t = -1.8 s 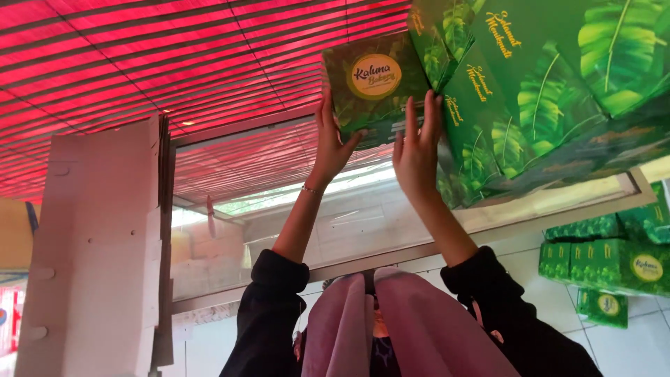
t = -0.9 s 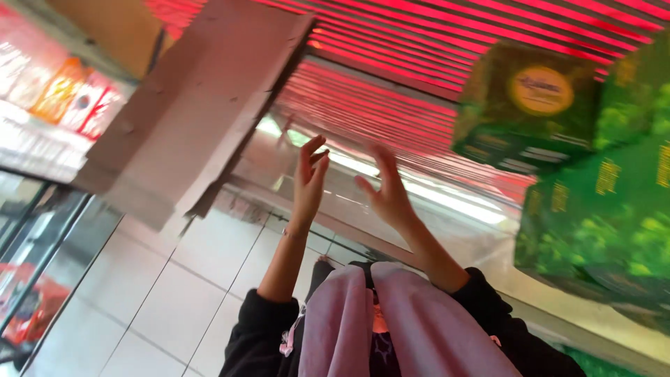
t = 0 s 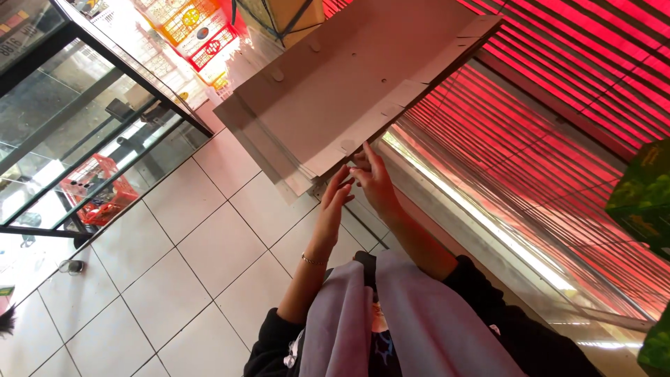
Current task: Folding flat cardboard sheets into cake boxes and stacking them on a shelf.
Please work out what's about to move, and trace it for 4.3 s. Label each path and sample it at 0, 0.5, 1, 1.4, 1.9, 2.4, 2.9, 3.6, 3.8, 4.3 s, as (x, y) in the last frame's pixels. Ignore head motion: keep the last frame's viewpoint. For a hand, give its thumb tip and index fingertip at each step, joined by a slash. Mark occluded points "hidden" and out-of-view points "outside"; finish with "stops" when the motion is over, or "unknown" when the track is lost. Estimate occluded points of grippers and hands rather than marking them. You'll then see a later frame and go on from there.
cardboard cake box sheet, green printed outside and plain inside: (358, 89) (355, 84) (359, 67) (379, 65) (479, 138) (504, 143) (526, 140) (529, 133) (530, 129) (523, 134)
left hand: (345, 186)/(346, 166) (335, 181)/(338, 159) (341, 180)/(340, 156) (342, 178)/(339, 152) (389, 177)/(410, 172) (455, 215)/(460, 193) (480, 228)/(475, 207) (481, 230)/(476, 204) (484, 218)/(477, 194) (480, 230)/(474, 205)
right hand: (355, 169)/(365, 143) (342, 156)/(349, 127) (351, 140)/(363, 116) (429, 133)/(432, 109) (591, 233)/(590, 202) outside (503, 286)/(508, 272) (533, 253)/(545, 250) (548, 252)/(564, 248) (509, 250)/(525, 244)

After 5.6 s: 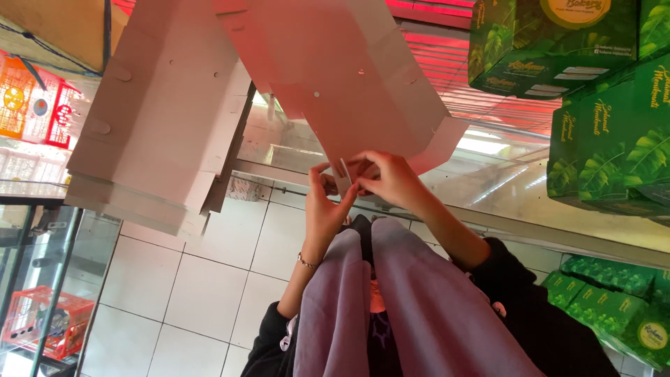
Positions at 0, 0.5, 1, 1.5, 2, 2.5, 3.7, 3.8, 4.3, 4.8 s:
cardboard cake box sheet, green printed outside and plain inside: (335, 75) (333, 76) (334, 76) (301, 78) (297, 79) (288, 87) (278, 105) (279, 104) (293, 105) (311, 106)
left hand: (357, 186)/(332, 164) (350, 189)/(329, 167) (348, 182)/(331, 166) (288, 171)/(266, 157) (347, 170)/(336, 161) (343, 185)/(333, 165) (352, 174)/(350, 173) (355, 173)/(352, 172) (303, 163)/(285, 163) (321, 179)/(300, 165)
right hand: (358, 179)/(351, 164) (353, 181)/(349, 171) (350, 181)/(346, 174) (426, 139)/(432, 128) (389, 162)/(389, 165) (353, 176)/(357, 175) (361, 183)/(374, 177) (366, 179)/(377, 176) (379, 143)/(389, 118) (278, 167)/(295, 153)

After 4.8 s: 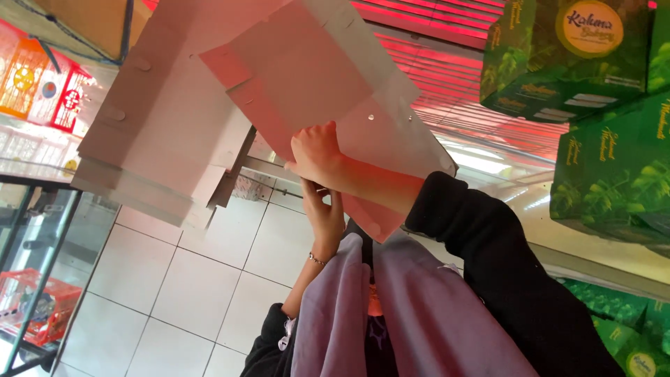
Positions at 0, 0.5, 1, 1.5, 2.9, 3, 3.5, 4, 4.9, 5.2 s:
cardboard cake box sheet, green printed outside and plain inside: (330, 110) (357, 103) (388, 102) (394, 100) (377, 105) (376, 106) (376, 105) (376, 112) (335, 96) (333, 98)
left hand: (334, 182)/(315, 167) (323, 175)/(316, 174) (330, 152)/(317, 145) (328, 148)/(316, 140) (345, 164)/(334, 157) (344, 163)/(335, 159) (338, 151)/(330, 152) (358, 156)/(362, 145) (353, 97)/(348, 96) (373, 129)/(376, 113)
right hand: (292, 167)/(309, 155) (352, 133)/(340, 120) (359, 160)/(353, 146) (342, 151)/(351, 146) (347, 159)/(341, 155) (347, 159)/(340, 156) (368, 164)/(370, 157) (424, 171)/(447, 148) (429, 137)/(435, 125) (396, 133)/(396, 129)

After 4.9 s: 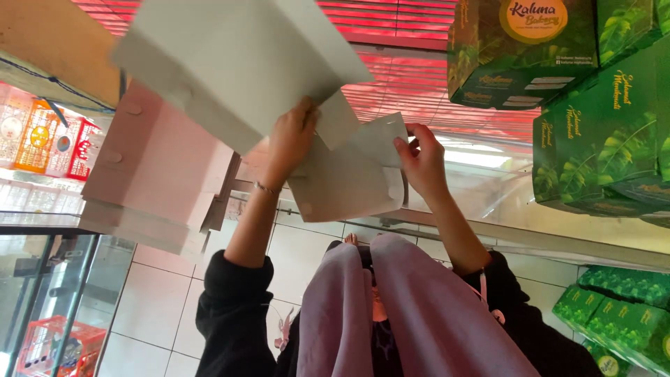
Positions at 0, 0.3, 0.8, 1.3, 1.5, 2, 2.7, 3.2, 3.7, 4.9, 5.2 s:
cardboard cake box sheet, green printed outside and plain inside: (298, 113) (298, 114) (303, 146) (296, 145) (296, 147) (305, 133) (337, 102) (342, 98) (392, 97) (377, 104) (381, 104)
left hand: (316, 111)/(312, 111) (339, 139)/(339, 124) (341, 154)/(345, 149) (334, 137)/(335, 134) (340, 136)/(341, 129) (346, 131)/(354, 124) (276, 89)/(255, 74) (257, 79)/(242, 72) (312, 108)/(304, 107) (325, 121)/(317, 121) (327, 128)/(313, 110)
right hand: (396, 139)/(401, 128) (365, 140)/(366, 135) (360, 138)/(360, 135) (361, 136)/(355, 135) (360, 135)/(355, 136) (362, 135)/(366, 128) (383, 126)/(386, 114) (411, 120)/(468, 69) (315, 99)/(316, 66) (339, 127)/(346, 118) (344, 126)/(342, 111)

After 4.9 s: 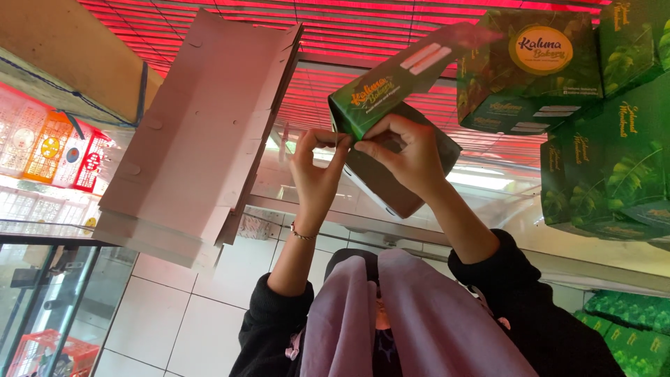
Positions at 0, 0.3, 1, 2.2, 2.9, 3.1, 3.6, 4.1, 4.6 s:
cardboard cake box sheet, green printed outside and plain inside: (398, 126) (401, 126) (397, 130) (405, 127) (407, 130) (397, 134) (374, 148) (347, 133) (336, 118)
left hand: (347, 140)/(340, 140) (350, 147)/(338, 129) (343, 160)/(334, 139) (370, 338)/(403, 320) (345, 144)/(337, 128) (324, 134)/(319, 124) (293, 107)/(285, 104) (341, 167)/(344, 146) (321, 156)/(319, 149)
right hand: (360, 146)/(368, 137) (364, 145)/(363, 131) (360, 140)/(356, 131) (371, 134)/(368, 127) (367, 138)/(361, 131) (378, 146)/(372, 137) (433, 170)/(463, 149) (387, 176)/(394, 154) (388, 172)/(395, 162)

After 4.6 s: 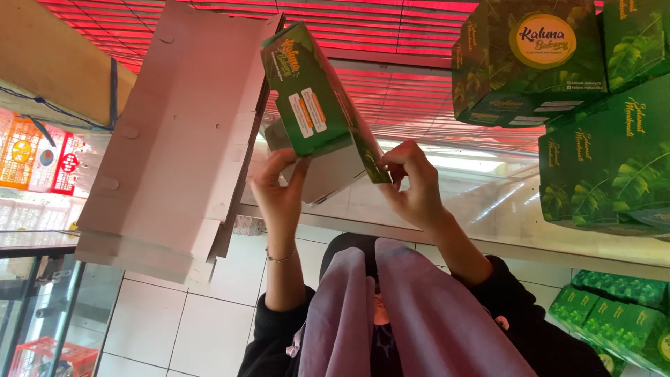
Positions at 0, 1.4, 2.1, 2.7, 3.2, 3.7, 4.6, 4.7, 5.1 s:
cardboard cake box sheet, green printed outside and plain inside: (319, 120) (317, 146) (331, 148) (340, 151) (347, 164) (348, 175) (341, 171) (343, 170) (350, 143)
left hand: (306, 160)/(303, 154) (350, 169)/(349, 157) (343, 179)/(344, 166) (288, 148)/(283, 122) (286, 169)/(287, 143) (330, 191)/(289, 158) (317, 186)/(288, 162) (316, 185)/(289, 158) (323, 173)/(285, 128)
right hand: (377, 174)/(384, 163) (360, 178)/(378, 156) (389, 138)/(404, 129) (377, 143)/(381, 101) (390, 158)/(375, 122) (403, 172)/(393, 147) (375, 198)/(390, 149) (378, 198)/(394, 149) (393, 189)/(420, 126)

